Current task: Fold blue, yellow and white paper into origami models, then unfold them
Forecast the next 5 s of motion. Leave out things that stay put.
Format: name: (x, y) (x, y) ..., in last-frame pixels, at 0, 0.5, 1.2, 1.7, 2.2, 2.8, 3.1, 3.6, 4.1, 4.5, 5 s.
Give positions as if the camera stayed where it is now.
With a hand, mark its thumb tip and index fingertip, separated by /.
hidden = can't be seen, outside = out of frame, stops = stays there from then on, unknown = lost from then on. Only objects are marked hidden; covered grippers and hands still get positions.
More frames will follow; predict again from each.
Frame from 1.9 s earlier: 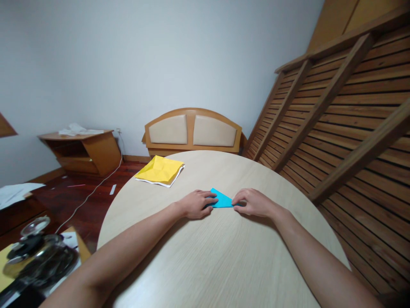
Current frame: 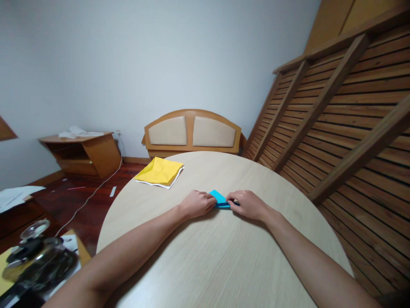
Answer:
blue origami paper: (219, 200) (219, 197) (219, 199) (213, 202) (215, 202) (218, 202) (220, 211) (222, 216) (222, 213) (219, 206) (221, 205)
left hand: (214, 204)/(213, 206) (211, 197)/(212, 197) (209, 191)/(214, 190) (208, 187)/(211, 186) (210, 183)/(213, 183) (213, 188)/(212, 189) (214, 196)/(215, 197) (218, 198)/(217, 202) (219, 196)/(216, 201) (213, 191)/(211, 195) (213, 189)/(211, 193)
right hand: (230, 203)/(226, 205) (224, 202)/(221, 195) (226, 186)/(221, 188) (222, 191)/(219, 189) (223, 191)/(223, 192) (223, 190)/(224, 189) (221, 195)/(221, 194) (220, 193)/(221, 197) (217, 194)/(221, 200) (219, 193)/(218, 196) (222, 190)/(226, 196)

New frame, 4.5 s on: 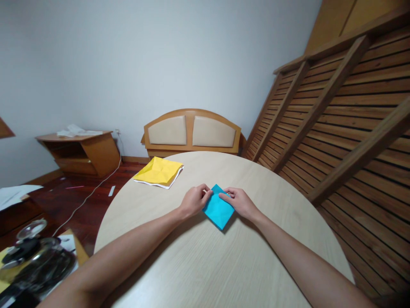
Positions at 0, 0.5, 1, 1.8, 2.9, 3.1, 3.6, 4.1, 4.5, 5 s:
left hand: (213, 191)/(211, 195) (212, 189)/(211, 193) (210, 194)/(208, 198) (209, 201)/(215, 199) (210, 206)/(214, 201) (211, 211)/(214, 203) (209, 206)/(215, 203) (209, 208)/(215, 205) (210, 210)/(215, 205) (212, 208)/(213, 197)
right hand: (218, 194)/(218, 197) (222, 191)/(225, 196) (225, 192)/(225, 190) (215, 210)/(213, 196) (222, 215)/(218, 197) (224, 214)/(218, 199) (230, 214)/(221, 204) (229, 213)/(221, 207) (230, 214)/(221, 208) (227, 208)/(222, 202)

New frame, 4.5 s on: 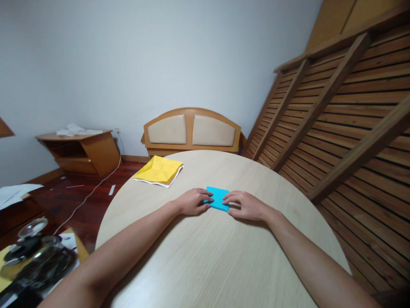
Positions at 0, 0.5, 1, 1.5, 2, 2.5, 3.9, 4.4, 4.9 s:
left hand: (210, 208)/(215, 203) (212, 206)/(212, 195) (210, 193)/(209, 178) (218, 191)/(216, 184) (220, 190)/(216, 191) stops
right hand: (230, 212)/(221, 206) (227, 206)/(222, 200) (224, 194)/(224, 191) (223, 187)/(221, 183) (221, 189)/(220, 186) (221, 190)/(220, 187) (221, 191)/(215, 188) stops

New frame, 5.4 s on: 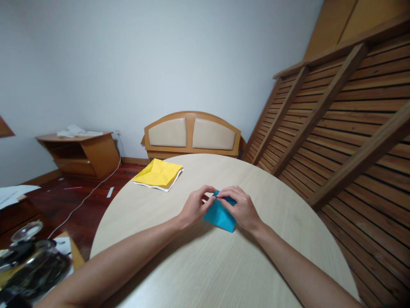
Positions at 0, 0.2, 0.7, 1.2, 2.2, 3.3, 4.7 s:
blue origami paper: (220, 212) (220, 211) (219, 213) (221, 218) (225, 223) (219, 209) (215, 211)
left hand: (216, 197)/(217, 191) (216, 196)/(219, 195) (216, 196)/(218, 198) (219, 200)/(219, 202) (217, 200)/(216, 205) (217, 195)/(211, 199) (218, 197)/(217, 196)
right hand: (218, 198)/(216, 198) (219, 198)/(217, 198) (220, 196)/(219, 198) (219, 196)/(217, 198) (227, 212)/(223, 212) (223, 201)/(224, 201) (221, 200)/(219, 189)

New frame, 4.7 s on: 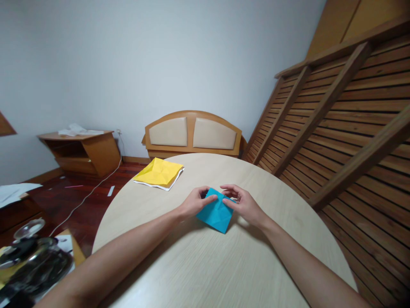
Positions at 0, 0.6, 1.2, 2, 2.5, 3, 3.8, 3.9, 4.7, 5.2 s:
blue origami paper: (216, 210) (221, 217) (221, 216) (217, 209) (215, 208) (215, 207) (216, 211) stops
left hand: (219, 196)/(218, 195) (217, 216)/(221, 209) (212, 210)/(220, 203) (213, 215)/(215, 209) (205, 213)/(209, 211) (206, 210)/(207, 210) (206, 207)/(207, 207) (206, 208)/(207, 208) (207, 207)/(204, 208) (207, 203)/(203, 208)
right hand: (222, 200)/(219, 188) (223, 206)/(219, 203) (224, 210)/(212, 209) (217, 212)/(217, 197) (216, 213)/(212, 211) (218, 227)/(212, 211) (216, 206)/(216, 209) (216, 205)/(217, 210) (215, 204)/(221, 212) (221, 202)/(228, 211)

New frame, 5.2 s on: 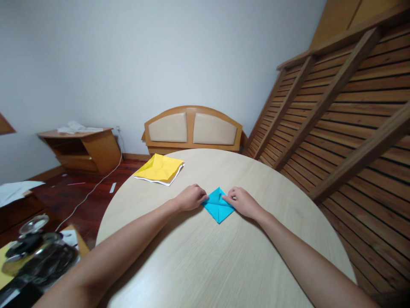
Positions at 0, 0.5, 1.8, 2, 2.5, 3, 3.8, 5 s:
left hand: (209, 197)/(204, 202) (210, 198)/(206, 201) (213, 202)/(215, 198) (213, 202)/(215, 198) (213, 204)/(216, 193) (215, 196)/(216, 198) (217, 192)/(217, 196) (212, 184)/(211, 191)
right hand: (222, 196)/(229, 205) (223, 197)/(225, 196) (225, 198)/(227, 198) (225, 198)/(232, 203) (224, 200)/(223, 190) (221, 190)/(219, 190) (221, 187)/(219, 191) (221, 191)/(219, 185)

